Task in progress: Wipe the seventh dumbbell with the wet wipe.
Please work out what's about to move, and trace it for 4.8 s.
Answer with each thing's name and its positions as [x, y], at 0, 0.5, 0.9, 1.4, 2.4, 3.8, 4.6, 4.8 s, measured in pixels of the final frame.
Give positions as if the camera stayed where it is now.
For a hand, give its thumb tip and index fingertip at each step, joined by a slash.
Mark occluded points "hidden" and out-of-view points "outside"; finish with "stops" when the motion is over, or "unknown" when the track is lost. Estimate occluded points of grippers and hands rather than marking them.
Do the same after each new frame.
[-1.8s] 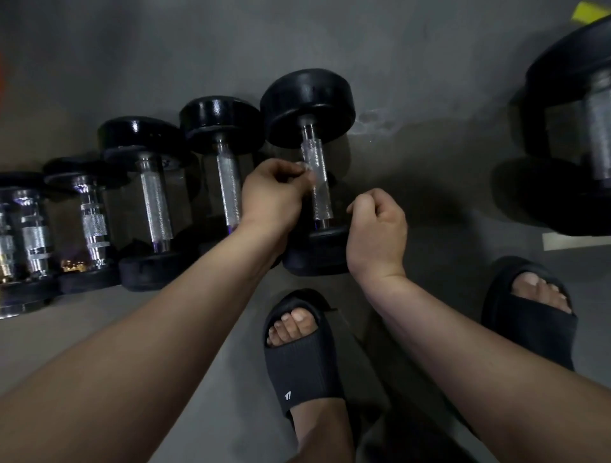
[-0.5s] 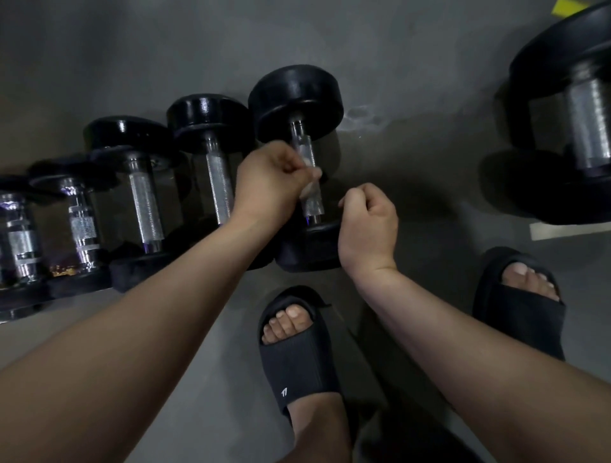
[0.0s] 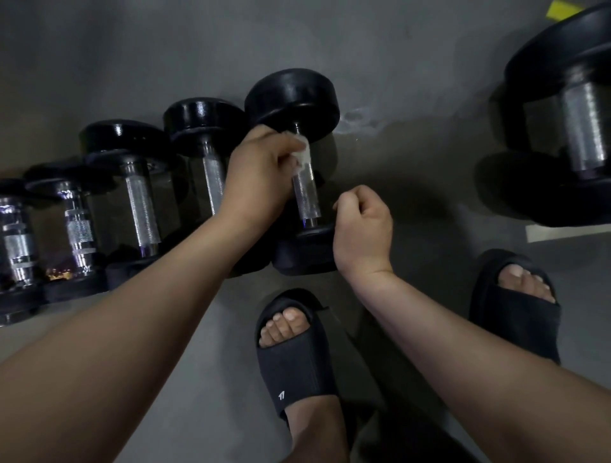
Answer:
white wet wipe: [300, 152] [300, 146] [293, 151] [297, 135] [308, 198] [300, 193] [323, 213] [325, 214]
left hand: [291, 159]/[304, 147] [272, 175]/[292, 164] [300, 201]/[291, 199] [308, 242]/[291, 232] [306, 243]/[289, 233] stops
right hand: [347, 199]/[341, 217] [308, 175]/[300, 153] [298, 153]/[297, 149] [301, 134]/[301, 137] [311, 202]/[320, 195] [298, 191]/[304, 185] [322, 222]/[325, 213] [323, 223]/[321, 215]

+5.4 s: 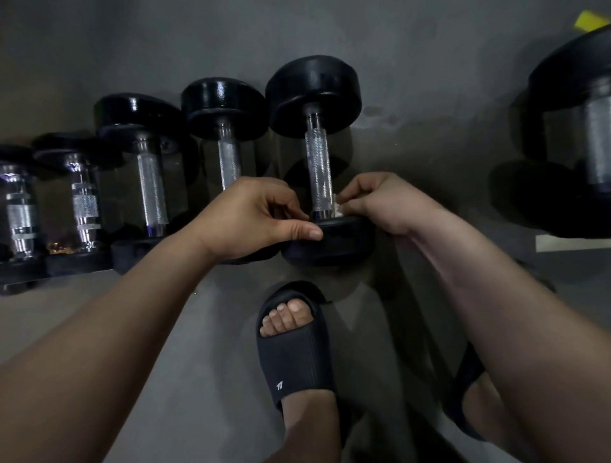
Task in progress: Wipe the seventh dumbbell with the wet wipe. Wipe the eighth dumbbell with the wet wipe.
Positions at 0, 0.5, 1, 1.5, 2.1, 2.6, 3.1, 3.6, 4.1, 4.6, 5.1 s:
white wet wipe: [337, 206] [328, 139] [313, 125] [329, 190] [309, 174] [405, 192] outside outside outside outside outside
black dumbbell with chrome handle: [599, 138] [599, 138] [599, 138] [599, 138] [599, 138] [599, 138] [599, 138] [599, 138] [599, 140] [591, 137] [583, 137]
left hand: [319, 232]/[303, 222] [319, 230]/[302, 222] [321, 231]/[303, 222] [321, 232]/[303, 223] [256, 192]/[254, 208] [344, 175]/[339, 211] outside outside outside/[607, 170] [602, 163]/[600, 165] [594, 165]/[589, 163]
right hand: [338, 212]/[339, 204] [324, 137]/[327, 133] [312, 122]/[322, 133] [326, 187]/[343, 192] [300, 177]/[325, 171] [389, 192]/[416, 166] outside outside outside outside outside

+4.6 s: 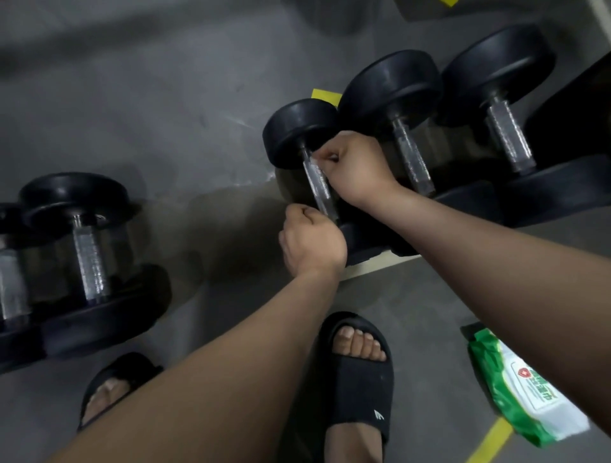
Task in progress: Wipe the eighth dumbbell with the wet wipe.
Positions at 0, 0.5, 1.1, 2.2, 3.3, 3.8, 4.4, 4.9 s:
white wet wipe: [320, 157] [323, 172] [314, 154] [331, 207] [331, 211] [324, 212] [303, 208] [290, 174]
black dumbbell with chrome handle: [319, 185] [319, 185] [320, 185] [319, 183] [318, 184] [304, 192] [298, 192] [299, 193]
left hand: [303, 211]/[313, 210] [309, 211]/[308, 209] [297, 217]/[304, 210] [298, 217]/[307, 209] [294, 219]/[307, 214] [273, 232]/[287, 226] [266, 223]/[275, 223] [267, 224]/[277, 225]
right hand: [322, 162]/[314, 164] [322, 173]/[318, 172] [317, 157]/[311, 156] [335, 197]/[327, 199] [335, 204]/[328, 205] [322, 207]/[320, 209] [302, 202]/[295, 203] [290, 173]/[288, 174]

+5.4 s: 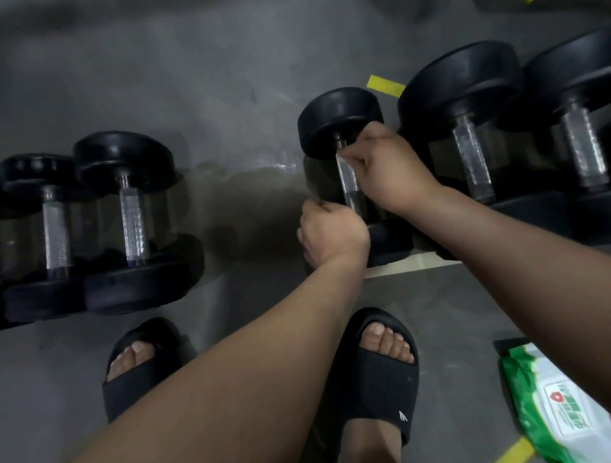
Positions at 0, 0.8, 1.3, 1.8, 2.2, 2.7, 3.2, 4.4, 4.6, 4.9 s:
white wet wipe: [341, 156] [342, 150] [349, 144] [349, 170] [345, 179] [349, 185] [345, 179] [333, 158] [341, 167] [337, 154]
right hand: [347, 159]/[339, 156] [344, 149]/[343, 151] [351, 144]/[345, 149] [351, 167]/[344, 165] [351, 174]/[341, 172] [354, 179]/[345, 174] [335, 179]/[351, 180] [335, 155]/[334, 159] [342, 170]/[338, 169] [338, 151]/[337, 152]

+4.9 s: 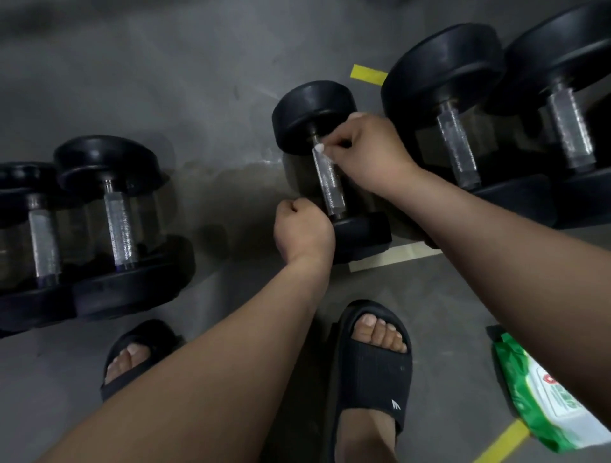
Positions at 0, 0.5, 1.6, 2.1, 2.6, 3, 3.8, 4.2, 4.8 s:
white wet wipe: [320, 148] [334, 203] [326, 210] [311, 167] [303, 164] [301, 152] [300, 145] [304, 149] [305, 167]
black dumbbell with chrome handle: [328, 177] [326, 175] [319, 177] [309, 177] [308, 180] [307, 181] [305, 180] [303, 181] [299, 183]
left hand: [296, 203]/[310, 205] [292, 205]/[306, 207] [281, 208]/[288, 207] [279, 204]/[289, 209] [277, 208]/[290, 210] [274, 208]/[288, 209] [272, 210]/[285, 212] [270, 213]/[286, 212] [263, 216]/[280, 214]
right hand: [320, 145]/[320, 146] [342, 200]/[344, 200] [330, 212]/[329, 208] [312, 166]/[317, 168] [303, 165]/[315, 171] [299, 149]/[309, 161] [296, 138]/[308, 153] [299, 141]/[308, 159] [299, 158]/[308, 173]

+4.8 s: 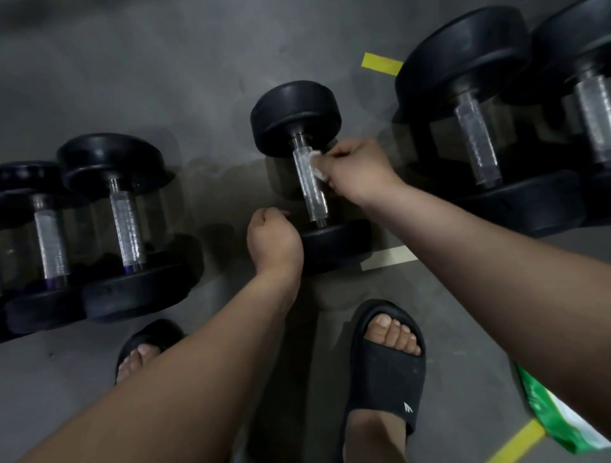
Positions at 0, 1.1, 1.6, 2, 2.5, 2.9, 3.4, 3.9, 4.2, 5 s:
white wet wipe: [317, 164] [316, 202] [314, 212] [304, 218] [302, 198] [278, 190] [279, 153] [280, 164] [272, 147] [279, 189]
black dumbbell with chrome handle: [310, 180] [307, 180] [307, 178] [295, 181] [291, 184] [283, 185] [282, 187] [281, 188] stops
left hand: [273, 216]/[291, 213] [272, 214]/[290, 214] [277, 201]/[284, 203] [256, 216]/[270, 214] [250, 218]/[260, 222] [248, 213]/[260, 216] [245, 216]/[259, 218] [243, 215]/[256, 218] [245, 215]/[260, 220] [239, 219]/[255, 222]
right hand: [311, 155]/[320, 170] [315, 201]/[331, 203] [316, 216]/[326, 213] [309, 218]/[319, 211] [293, 195]/[309, 192] [277, 190]/[292, 192] [275, 144]/[288, 158] [275, 156]/[285, 173] [272, 142]/[279, 164] [275, 181]/[289, 188]

